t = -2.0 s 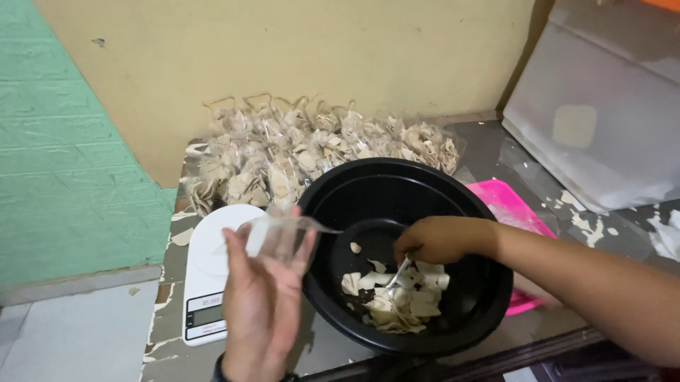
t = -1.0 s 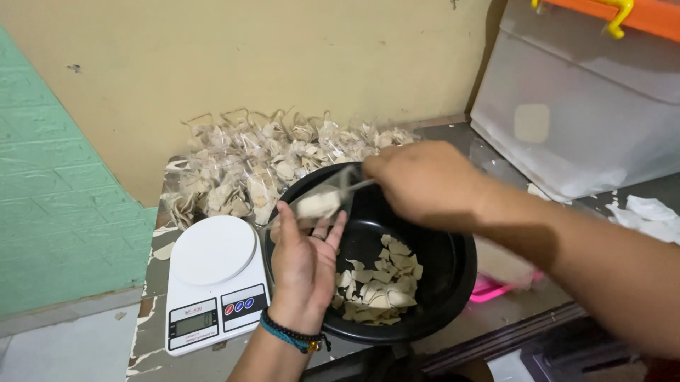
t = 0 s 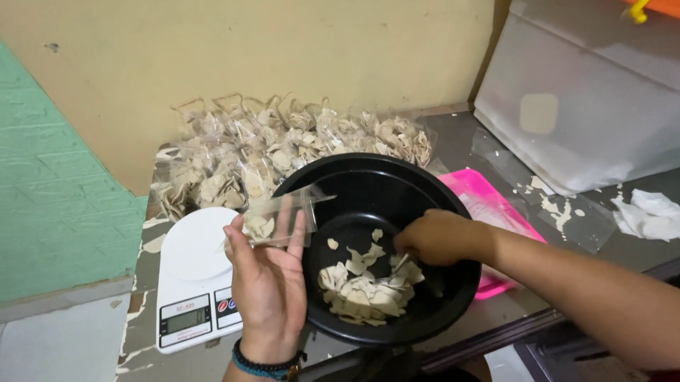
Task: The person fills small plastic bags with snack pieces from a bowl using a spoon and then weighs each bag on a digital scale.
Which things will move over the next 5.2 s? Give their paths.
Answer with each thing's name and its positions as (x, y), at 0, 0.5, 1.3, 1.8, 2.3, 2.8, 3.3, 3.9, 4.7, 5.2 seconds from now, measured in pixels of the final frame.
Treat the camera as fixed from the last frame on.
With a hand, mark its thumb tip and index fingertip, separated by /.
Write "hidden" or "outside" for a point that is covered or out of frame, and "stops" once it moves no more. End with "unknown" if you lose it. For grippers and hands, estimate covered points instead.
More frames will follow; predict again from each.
small clear plastic bag: (278, 219) (280, 211) (312, 201) (271, 212) (274, 206) (302, 199) (351, 203) (364, 199) (264, 196) (276, 201)
metal spoon: (401, 264) (388, 256) (352, 170) (391, 218) (385, 281) (414, 239) (396, 186) (403, 161) (350, 233) (382, 247)
left hand: (226, 230)/(245, 218) (238, 223)/(246, 218) (258, 209)/(286, 195) (224, 227)/(249, 199) (272, 249)/(251, 207) (294, 225)/(260, 205) (351, 244)/(326, 206) (332, 210)/(357, 194) (243, 211)/(267, 188) (263, 215)/(268, 217)
right hand: (415, 250)/(401, 256) (408, 238)/(404, 249) (375, 157)/(379, 158) (415, 209)/(413, 211) (404, 275)/(392, 279) (441, 230)/(444, 237) (423, 176)/(426, 187) (456, 157)/(456, 159) (387, 232)/(373, 224) (407, 233)/(402, 245)

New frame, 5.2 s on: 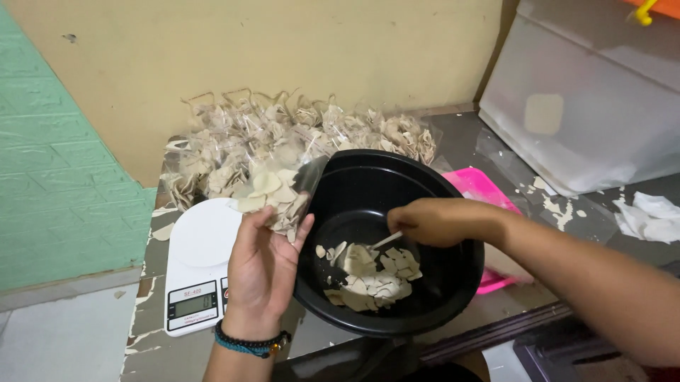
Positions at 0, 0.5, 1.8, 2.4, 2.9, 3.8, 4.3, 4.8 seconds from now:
small clear plastic bag: (280, 193) (294, 195) (195, 227) (202, 221) (206, 225) stops
metal spoon: (382, 243) (411, 242) (436, 216) (437, 238) (446, 235) (458, 227) (461, 229) (430, 224)
left hand: (268, 206)/(274, 208) (287, 216)/(277, 207) (212, 253)/(182, 204) (217, 224)/(199, 235) (203, 221)/(177, 222) (157, 229)/(145, 234) (178, 222)/(174, 241) (176, 225)/(178, 228)
right hand: (407, 230)/(402, 241) (444, 222)/(437, 235) (483, 220)/(477, 230) (477, 251)/(464, 259) (486, 249)/(475, 255) (500, 244)/(490, 251) (502, 245)/(493, 251) (469, 236)/(460, 234)

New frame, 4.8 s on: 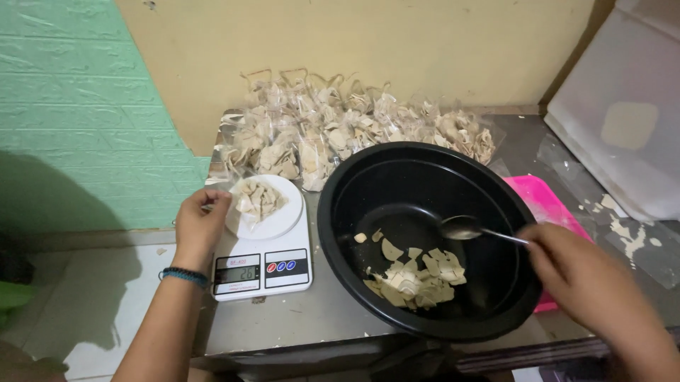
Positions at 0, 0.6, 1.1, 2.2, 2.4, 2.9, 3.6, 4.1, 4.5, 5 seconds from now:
small clear plastic bag: (255, 199) (231, 198) (300, 194) (385, 203) (366, 208) (312, 210) (314, 213) (323, 210) (376, 205) (352, 207)
metal spoon: (483, 231) (412, 248) (445, 251) (482, 121) (446, 211) (434, 261) (444, 235) (444, 247) (477, 134) (477, 128)
left hand: (227, 196)/(229, 200) (203, 198)/(202, 199) (293, 210)/(279, 181) (399, 244)/(393, 191) (382, 252)/(371, 194) (332, 245)/(324, 206) (333, 247)/(327, 204) (342, 246)/(335, 201) (388, 242)/(383, 201) (359, 234)/(358, 196)
right hand: (529, 250)/(517, 247) (445, 232)/(425, 237) (459, 230)/(466, 241) (550, 120)/(532, 114) (473, 190)/(470, 192) (453, 246)/(442, 254) (473, 219)/(457, 218) (463, 226)/(469, 236) (529, 113)/(523, 132) (580, 110)/(555, 116)

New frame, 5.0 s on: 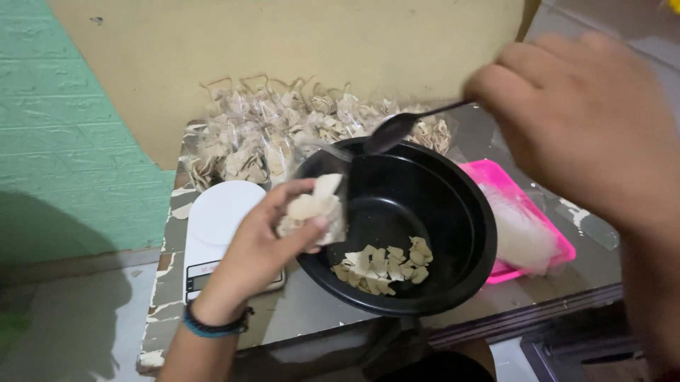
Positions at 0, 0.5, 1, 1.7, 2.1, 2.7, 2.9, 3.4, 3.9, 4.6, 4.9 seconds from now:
small clear plastic bag: (316, 202) (200, 197) (221, 209) (226, 209) (226, 209) (226, 209) (226, 209) (230, 209) (211, 206) (224, 223) (217, 237)
metal spoon: (416, 117) (445, 204) (450, 227) (457, 227) (457, 226) (460, 226) (442, 218) (381, 234) (379, 243) (356, 211) (375, 245)
left hand: (321, 226)/(319, 190) (203, 193)/(201, 183) (211, 196)/(197, 215) (159, 206)/(157, 217) (133, 215)/(131, 227) (157, 208)/(156, 222) (180, 205)/(178, 229) (214, 210)/(207, 217) (190, 208)/(192, 206) (216, 246)/(185, 211) (222, 268)/(187, 223)
right hand: (499, 93)/(480, 100) (490, 201)/(484, 203) (496, 229)/(486, 232) (503, 231)/(491, 233) (502, 231)/(491, 229) (506, 230)/(494, 229) (491, 220)/(473, 220) (407, 217)/(400, 218) (400, 225)/(398, 234) (393, 206)/(381, 207) (387, 230)/(381, 239)

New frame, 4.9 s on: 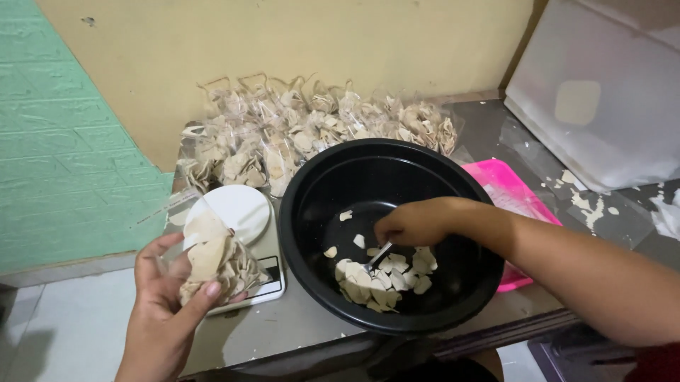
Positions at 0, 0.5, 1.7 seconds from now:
small clear plastic bag: (212, 255) (284, 232) (211, 256)
metal spoon: (379, 255) (418, 195) (366, 239)
left hand: (218, 287)/(182, 240) (296, 272)/(277, 217) (230, 279)/(203, 238)
right hand: (391, 239)/(385, 248) (451, 168)/(447, 187) (397, 225)/(383, 228)

